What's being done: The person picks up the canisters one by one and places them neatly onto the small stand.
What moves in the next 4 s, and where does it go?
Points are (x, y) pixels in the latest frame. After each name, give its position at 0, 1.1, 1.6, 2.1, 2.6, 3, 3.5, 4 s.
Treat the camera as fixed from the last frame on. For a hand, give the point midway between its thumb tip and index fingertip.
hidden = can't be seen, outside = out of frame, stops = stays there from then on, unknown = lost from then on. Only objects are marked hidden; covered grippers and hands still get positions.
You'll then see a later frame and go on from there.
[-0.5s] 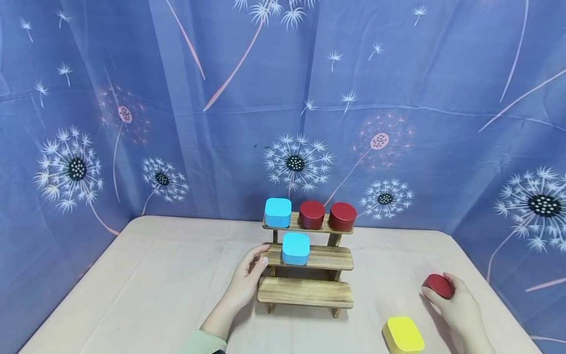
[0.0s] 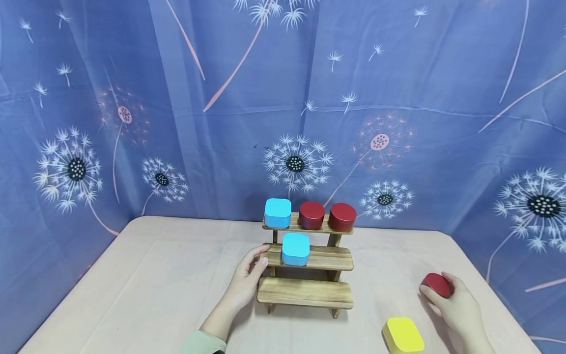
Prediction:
round red canister: (436, 286) (425, 278) (418, 276) (414, 275) (411, 271) (411, 270) (401, 270) (390, 273)
right hand: (438, 279) (424, 273) (419, 271) (413, 269) (411, 266) (410, 269) (401, 272) (390, 275)

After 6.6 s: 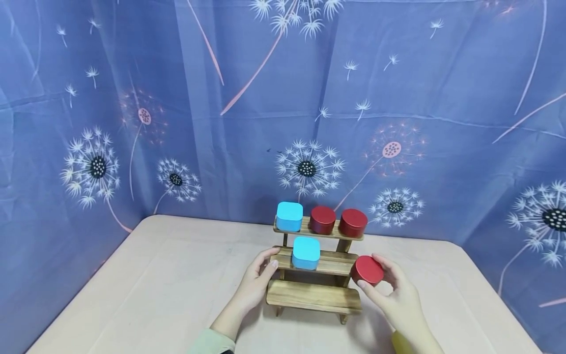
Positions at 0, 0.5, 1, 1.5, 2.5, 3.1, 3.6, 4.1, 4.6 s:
round red canister: (367, 271) (355, 267) (346, 266) (341, 264) (340, 260) stops
right hand: (369, 268) (359, 266) (350, 269) (346, 268) (353, 266) (352, 269) (353, 272) (355, 273) (362, 281)

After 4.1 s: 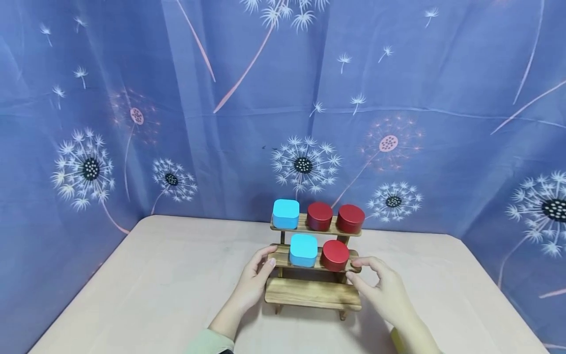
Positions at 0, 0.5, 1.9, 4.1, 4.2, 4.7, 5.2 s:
square yellow canister: (398, 340) (398, 340) (398, 340) (401, 330) (399, 327) (387, 317) (377, 309)
right hand: (353, 270) (360, 278) (387, 316) (393, 323) (393, 322) (383, 313) (374, 305)

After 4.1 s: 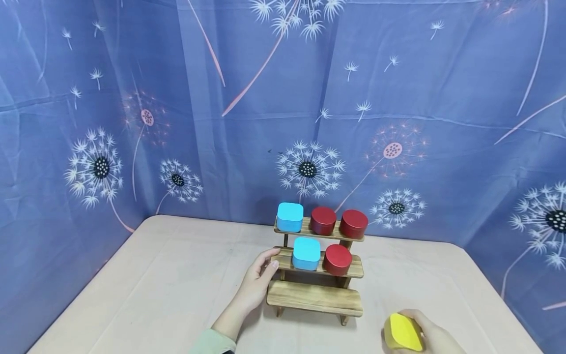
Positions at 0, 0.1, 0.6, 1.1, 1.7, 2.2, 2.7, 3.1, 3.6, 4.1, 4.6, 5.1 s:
square yellow canister: (403, 333) (401, 330) (390, 320) (381, 312) (371, 308) (360, 306) (345, 305) (338, 301) (334, 300) (329, 298) (323, 295) (317, 291)
right hand: (395, 329) (395, 328) (385, 318) (376, 311) (370, 310) (357, 308) (342, 306) (338, 305) (333, 306) (334, 305) (331, 303) (321, 300)

